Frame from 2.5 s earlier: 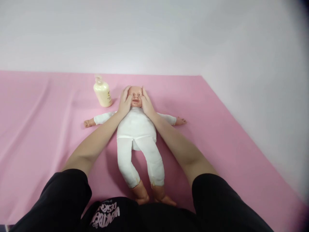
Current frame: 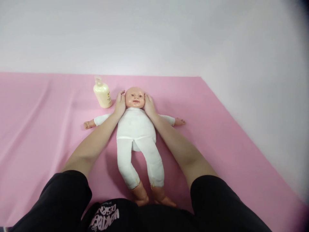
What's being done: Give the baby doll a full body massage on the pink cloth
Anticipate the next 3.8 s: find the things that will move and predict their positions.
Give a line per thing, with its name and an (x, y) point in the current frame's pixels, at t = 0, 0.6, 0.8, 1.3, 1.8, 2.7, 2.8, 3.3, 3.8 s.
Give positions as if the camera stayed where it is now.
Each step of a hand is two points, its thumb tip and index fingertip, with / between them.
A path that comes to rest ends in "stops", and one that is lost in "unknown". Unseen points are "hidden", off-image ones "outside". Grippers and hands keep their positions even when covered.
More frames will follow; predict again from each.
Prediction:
left hand: (124, 92)/(125, 91) (133, 97)/(129, 89) (132, 97)/(129, 88) (126, 94)/(128, 89) (125, 93)/(126, 91) (126, 93)/(126, 91) (125, 93)/(126, 91) (133, 98)/(127, 89) (126, 93)/(128, 89)

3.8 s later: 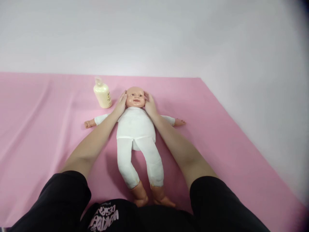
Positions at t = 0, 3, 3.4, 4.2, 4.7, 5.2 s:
left hand: (126, 93)/(128, 90) (127, 96)/(127, 89) (127, 104)/(126, 88) (136, 107)/(125, 88) (136, 105)/(126, 88) (136, 104)/(126, 88)
right hand: (143, 95)/(142, 91) (141, 96)/(141, 90) (141, 102)/(142, 89) (133, 107)/(144, 88) (135, 104)/(144, 88) (136, 103)/(144, 88)

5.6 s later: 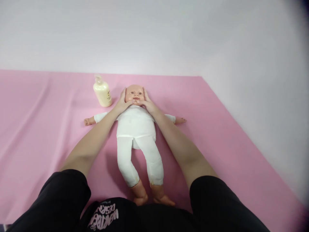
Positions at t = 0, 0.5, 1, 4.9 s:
left hand: (134, 101)/(126, 87) (127, 91)/(126, 86) (127, 91)/(127, 87) (136, 107)/(126, 86)
right hand: (136, 101)/(144, 87) (139, 95)/(143, 87) (142, 93)/(143, 87) (135, 106)/(145, 86)

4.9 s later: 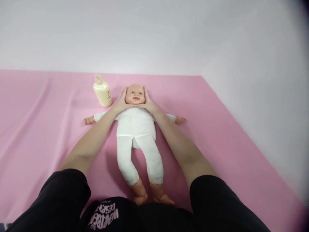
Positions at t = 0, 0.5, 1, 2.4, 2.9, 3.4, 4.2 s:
right hand: (135, 106)/(145, 86) (141, 104)/(144, 85) (135, 106)/(145, 86) (136, 106)/(144, 86) (135, 107)/(144, 86) (138, 96)/(143, 85) (137, 97)/(134, 86)

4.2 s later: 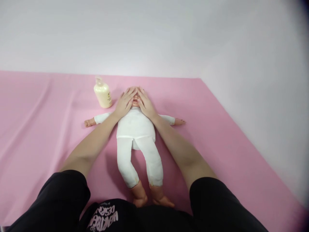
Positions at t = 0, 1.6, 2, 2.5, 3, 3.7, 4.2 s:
left hand: (134, 99)/(137, 90) (156, 126)/(159, 120) (146, 125)/(151, 119) (145, 145)/(150, 142) (143, 130)/(145, 135) (142, 123)/(149, 121) (142, 129)/(145, 118)
right hand: (137, 99)/(135, 87) (116, 142)/(111, 138) (125, 149)/(117, 145) (133, 133)/(125, 130) (138, 119)/(132, 114) (133, 134)/(130, 135) (134, 136)/(128, 131)

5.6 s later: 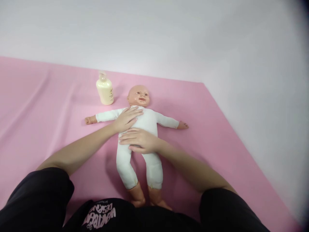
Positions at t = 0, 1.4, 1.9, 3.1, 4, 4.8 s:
left hand: (137, 119)/(144, 115) (123, 110)/(122, 108) (124, 110)/(123, 110) (154, 166)/(154, 141) (147, 128)/(152, 122) (128, 111)/(126, 106)
right hand: (127, 149)/(119, 146) (154, 110)/(156, 105) (120, 179)/(111, 165) (146, 115)/(139, 111) unknown

